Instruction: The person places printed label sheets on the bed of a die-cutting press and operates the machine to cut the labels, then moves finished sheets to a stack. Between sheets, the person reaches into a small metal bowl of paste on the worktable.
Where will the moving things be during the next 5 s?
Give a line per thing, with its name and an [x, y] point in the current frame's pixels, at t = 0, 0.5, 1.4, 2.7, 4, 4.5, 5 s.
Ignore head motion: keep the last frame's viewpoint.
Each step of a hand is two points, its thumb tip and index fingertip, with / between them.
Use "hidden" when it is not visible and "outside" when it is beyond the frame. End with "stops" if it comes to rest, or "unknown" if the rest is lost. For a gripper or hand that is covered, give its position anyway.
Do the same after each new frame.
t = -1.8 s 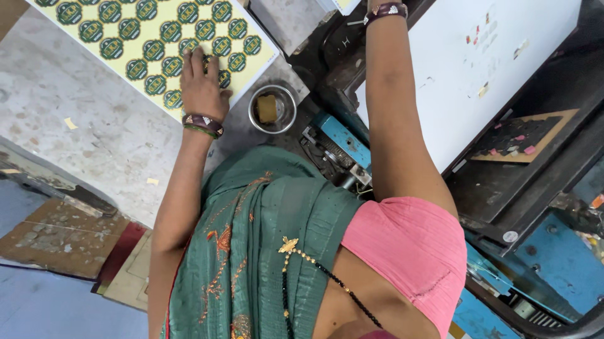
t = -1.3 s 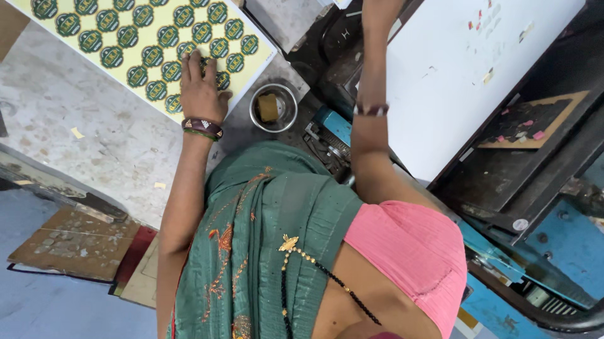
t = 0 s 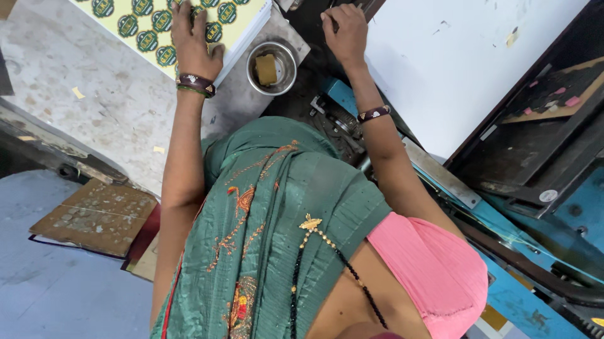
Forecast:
left hand: [216, 48]/[203, 12] [215, 49]/[202, 13] [212, 49]/[198, 14] [213, 50]/[198, 15] [240, 51]/[207, 2] [240, 50]/outside [240, 48]/outside
right hand: [323, 13]/[328, 16] [323, 14]/[329, 19] [322, 15]/[327, 19] [322, 17]/[328, 21] [309, 39]/[308, 28] [306, 30]/[314, 24] [306, 24]/[319, 23]

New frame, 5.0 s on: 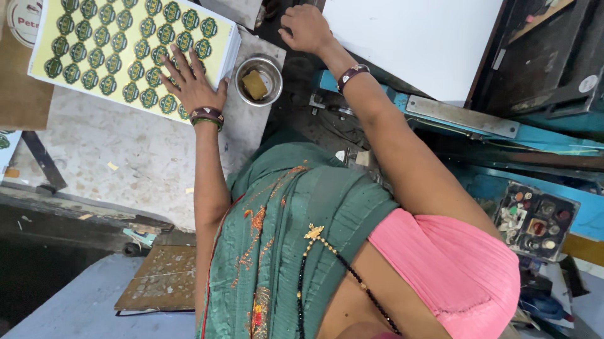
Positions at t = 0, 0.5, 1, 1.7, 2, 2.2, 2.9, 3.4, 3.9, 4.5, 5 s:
yellow sheet of green labels: [132, 52] [132, 52] [132, 52] [132, 52] [143, 74] [125, 98] [186, 82] [187, 83] [186, 91] [186, 104] [154, 86]
left hand: [227, 79]/[188, 46] [227, 82]/[189, 48] [228, 80]/[189, 47] [230, 71]/[191, 47] [126, 100]/[131, 66] [76, 120]/[106, 82] [200, 116]/[197, 118] [207, 116]/[203, 117] [202, 102]/[181, 102] [193, 109]/[144, 110] [197, 114]/[175, 105]
right hand: [271, 31]/[282, 25] [273, 29]/[283, 24] [272, 32]/[282, 25] [269, 35]/[278, 25] [266, 31]/[278, 24] [271, 26]/[282, 20] [268, 96]/[264, 89] [276, 109]/[271, 101] [272, 108]/[266, 101] [249, 117]/[249, 79] [238, 117]/[239, 98]

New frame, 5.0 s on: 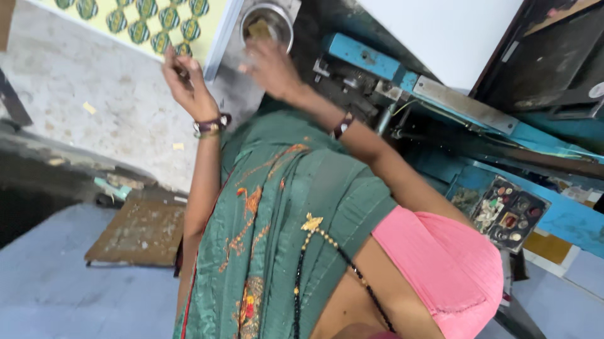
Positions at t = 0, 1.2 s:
yellow sheet of green labels: [146, 19] outside
left hand: [191, 62]/[167, 47] [188, 79]/[159, 28]
right hand: [237, 72]/[240, 50] [254, 117]/[228, 99]

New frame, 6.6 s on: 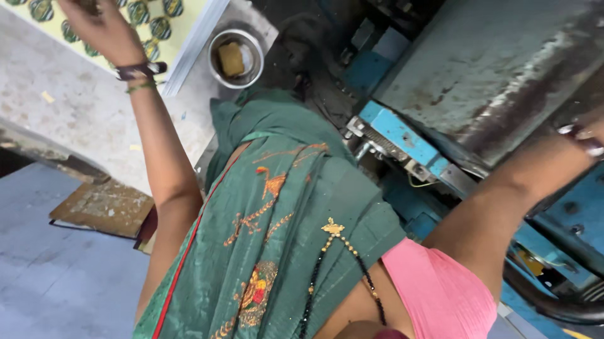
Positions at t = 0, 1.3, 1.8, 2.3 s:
yellow sheet of green labels: hidden hidden [149, 34] [126, 14]

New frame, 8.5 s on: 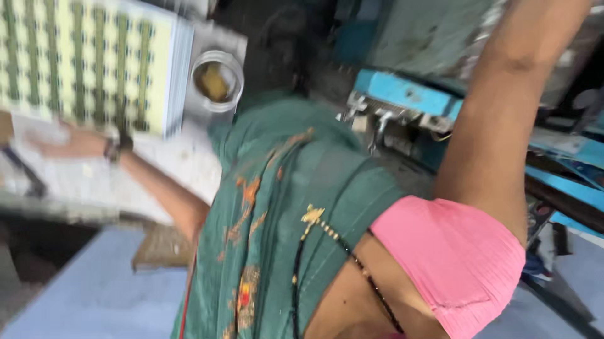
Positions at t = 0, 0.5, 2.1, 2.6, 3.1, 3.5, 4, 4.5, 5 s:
yellow sheet of green labels: hidden outside [93, 76] [93, 76] hidden hidden hidden hidden hidden
yellow sheet of green labels: hidden hidden hidden hidden hidden [113, 68] [99, 55] [92, 53] [100, 47]
left hand: [40, 104]/[1, 130] [249, 7]/outside [54, 97]/[18, 112] [231, 25]/[219, 6] unknown

